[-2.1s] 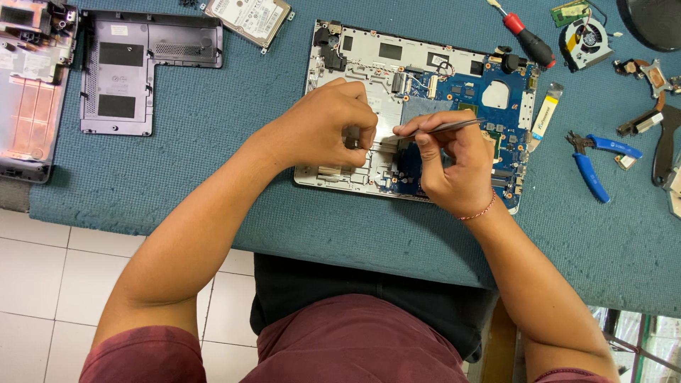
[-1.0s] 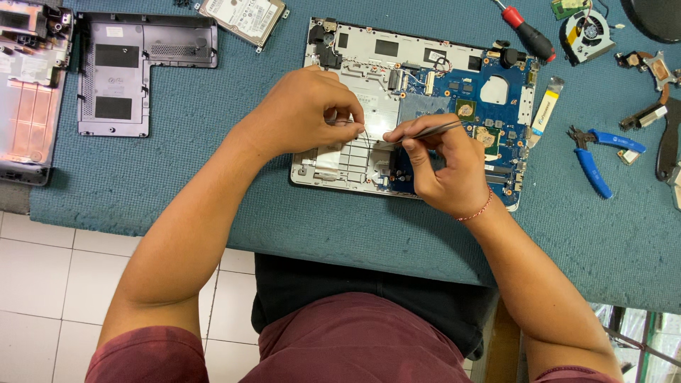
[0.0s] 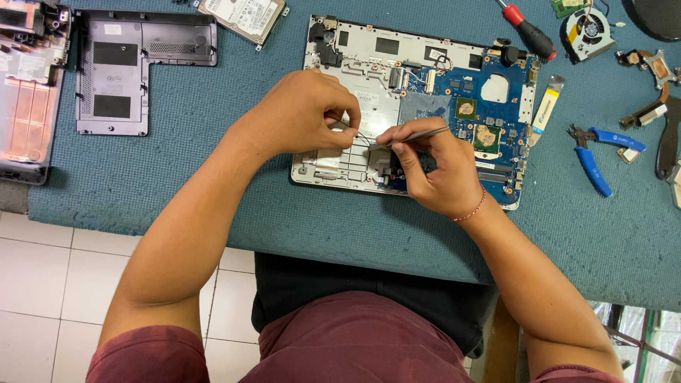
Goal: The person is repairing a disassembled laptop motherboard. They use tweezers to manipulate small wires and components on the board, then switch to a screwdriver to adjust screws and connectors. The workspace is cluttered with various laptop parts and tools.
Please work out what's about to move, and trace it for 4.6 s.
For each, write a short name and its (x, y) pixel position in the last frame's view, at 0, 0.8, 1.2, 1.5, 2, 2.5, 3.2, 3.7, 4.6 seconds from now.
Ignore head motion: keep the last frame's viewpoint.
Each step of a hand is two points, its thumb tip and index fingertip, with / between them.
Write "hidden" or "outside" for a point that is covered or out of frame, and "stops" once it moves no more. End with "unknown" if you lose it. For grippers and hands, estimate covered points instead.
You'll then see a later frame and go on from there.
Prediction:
metal tweezers: (411, 137) (411, 138) (409, 138) (409, 138) (410, 139) (409, 138) (449, 117) (407, 134) (443, 118)
thin black wire: (362, 135) (362, 136) (361, 136) (361, 136) (361, 137) (361, 137) (384, 148) (381, 139) (389, 142)
left hand: (348, 129)/(350, 132) (348, 130)/(348, 133) (346, 130)/(349, 132) (346, 130)/(349, 132) (346, 131)/(350, 133) (347, 131)/(350, 133) (387, 143)/(383, 139) (384, 144)/(379, 131) (375, 139)/(378, 104)
right hand: (396, 143)/(400, 137) (397, 144)/(398, 139) (395, 143)/(397, 138) (396, 143)/(397, 138) (395, 143)/(397, 138) (396, 143)/(397, 139) (442, 122)/(438, 117) (388, 135)/(393, 126) (399, 132)/(411, 132)

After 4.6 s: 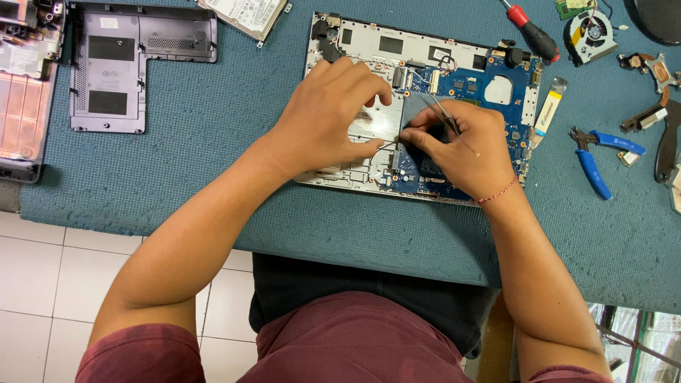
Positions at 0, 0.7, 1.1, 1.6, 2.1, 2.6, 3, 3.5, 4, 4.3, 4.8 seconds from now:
metal tweezers: (447, 119) (456, 110) (447, 114) (427, 118) (419, 123) (420, 123) (422, 124) (420, 126) (412, 129) (406, 128) (405, 132)
thin black wire: (392, 143) (404, 129) (403, 116) (394, 110) (388, 105) (391, 104) (394, 105) (395, 103) (389, 109) (390, 104) (389, 103)
left hand: (378, 139)/(382, 103) (375, 152)/(382, 99) (380, 154)/(376, 89) (368, 119)/(373, 79) (328, 68)/(333, 32) (335, 97)/(343, 89) (349, 134)/(349, 121) (357, 119)/(361, 84) (364, 113)/(374, 96) (374, 113)/(377, 85) (371, 91)/(369, 84)
right hand: (402, 133)/(415, 132) (414, 109)/(422, 114) (412, 113)/(412, 113) (398, 123)/(401, 115) (393, 122)/(395, 109) (396, 121)/(398, 113) (399, 122)/(399, 111) (397, 124)/(401, 114) (398, 129)/(398, 118) (395, 122)/(397, 116) (401, 123)/(397, 118)

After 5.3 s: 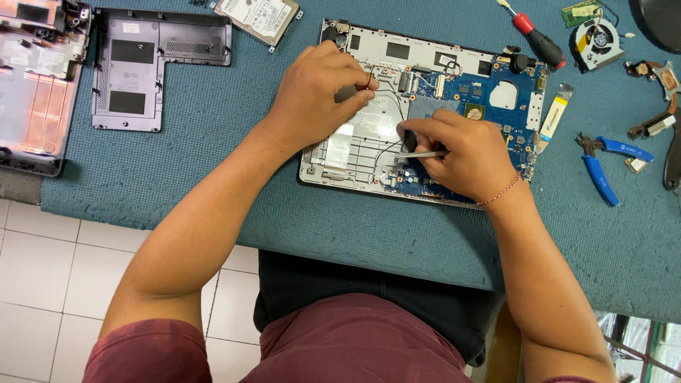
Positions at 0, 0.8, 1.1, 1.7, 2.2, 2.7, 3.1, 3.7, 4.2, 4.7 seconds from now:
metal tweezers: (421, 154) (420, 162) (418, 165) (422, 153) (484, 94) (418, 133) (413, 132) (407, 139) stops
left hand: (374, 95)/(371, 90) (376, 95)/(379, 77) (377, 87)/(375, 84) (377, 92)/(370, 90) (387, 86)/(382, 79) (395, 88)/(386, 87) (398, 92)/(383, 87) (399, 80)/(384, 78) stops
right hand: (425, 137)/(403, 128) (423, 150)/(400, 146) (423, 150)/(401, 148) (430, 140)/(415, 133) (467, 92)/(468, 84) (423, 116)/(410, 104) (419, 116)/(406, 100) (418, 123)/(406, 103) stops

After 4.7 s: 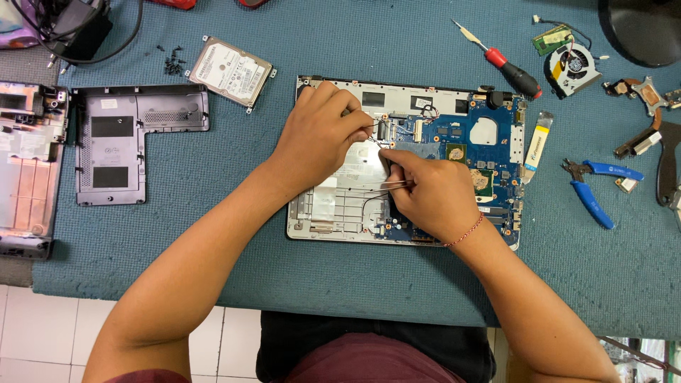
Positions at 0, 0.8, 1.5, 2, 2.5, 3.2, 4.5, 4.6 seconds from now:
metal tweezers: (393, 186) (377, 178) (377, 185) (377, 184) (381, 184) (400, 184) stops
left hand: (372, 129)/(363, 128) (372, 128)/(365, 125) (385, 129)/(380, 133) (381, 118)/(377, 119) (377, 128)/(374, 126) (374, 137)/(365, 141) (370, 130)/(373, 131) (371, 131)/(369, 138)
right hand: (400, 169)/(387, 154) (390, 177)/(382, 147) (390, 179)/(382, 150) (392, 179)/(379, 149) (397, 181)/(382, 152) (407, 176)/(391, 160) stops

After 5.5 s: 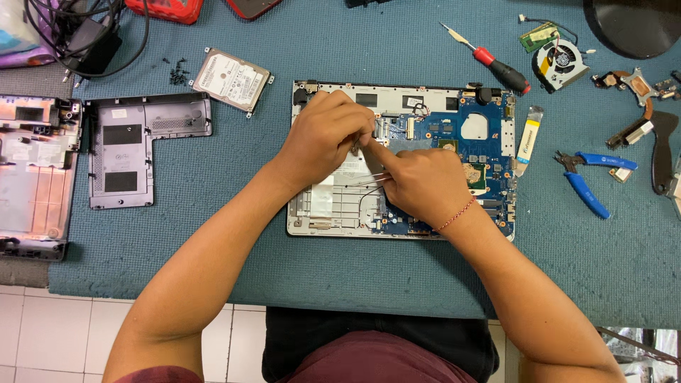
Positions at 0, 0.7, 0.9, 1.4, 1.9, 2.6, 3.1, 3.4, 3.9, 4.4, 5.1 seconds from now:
metal tweezers: (373, 178) (380, 178) (381, 179) (401, 174) (403, 172) (396, 174) (391, 167) (405, 157) (434, 120) (445, 110) (501, 96)
left hand: (369, 121)/(362, 143) (359, 123)/(363, 123) (359, 123)/(366, 122) (357, 119)/(365, 116) (366, 128)/(370, 119) (367, 128)/(367, 126) (364, 127)/(363, 125) (358, 127)/(363, 119) (367, 130)/(376, 111) (381, 126)/(386, 118) (387, 120)/(393, 111)
right hand: (388, 172)/(369, 145) (390, 176)/(373, 142) (389, 178)/(373, 142) (408, 168)/(384, 140) (415, 166)/(392, 141) (406, 168)/(383, 144) (403, 165)/(388, 141) (413, 162)/(401, 140) (448, 127)/(448, 120) (462, 120)/(462, 115) (500, 119)/(508, 87)

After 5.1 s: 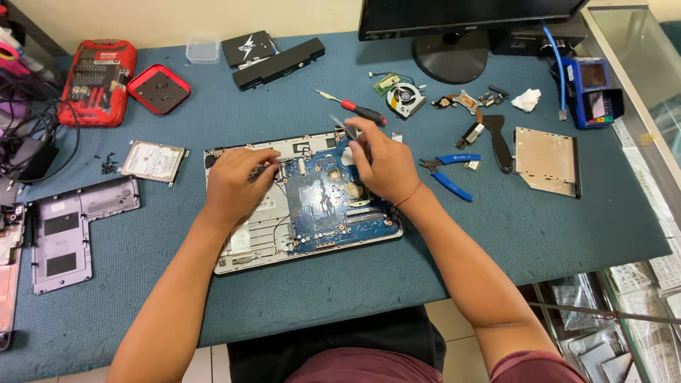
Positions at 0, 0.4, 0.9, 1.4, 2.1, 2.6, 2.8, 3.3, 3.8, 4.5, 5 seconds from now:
metal tweezers: (347, 130) (313, 170) (309, 174) (317, 169) (313, 172) (313, 173) (317, 173) (314, 173) (313, 171) (314, 170) (302, 173)
thin black wire: (284, 194) (289, 217) (282, 218) stops
blue-handled cutting pliers: (446, 170) (446, 170) (446, 170) (446, 170) (450, 171) (439, 147) (437, 146) (444, 145) stops
small wireless card: (472, 165) (472, 165) (472, 165) (472, 165) (472, 165) (472, 165) (472, 165) (472, 165) (478, 162) (478, 163) (422, 146)
left hand: (275, 164)/(276, 156) (295, 175)/(296, 162) (284, 167)/(288, 171) (281, 166)/(282, 166) (280, 166)/(276, 166) (279, 166)/(276, 168) (281, 166)/(278, 168) (278, 166)/(275, 168) (279, 165)/(275, 168) (279, 166)/(274, 168) (260, 165)/(263, 166)
right hand: (354, 145)/(348, 123) (326, 176)/(318, 170) (324, 172)/(317, 173) (374, 161)/(379, 122) (456, 165)/(455, 155) (431, 138)/(433, 130) (432, 135)/(427, 126) (473, 155)/(476, 157) (483, 152)/(485, 159) (476, 178)/(483, 162) (425, 158)/(428, 142)

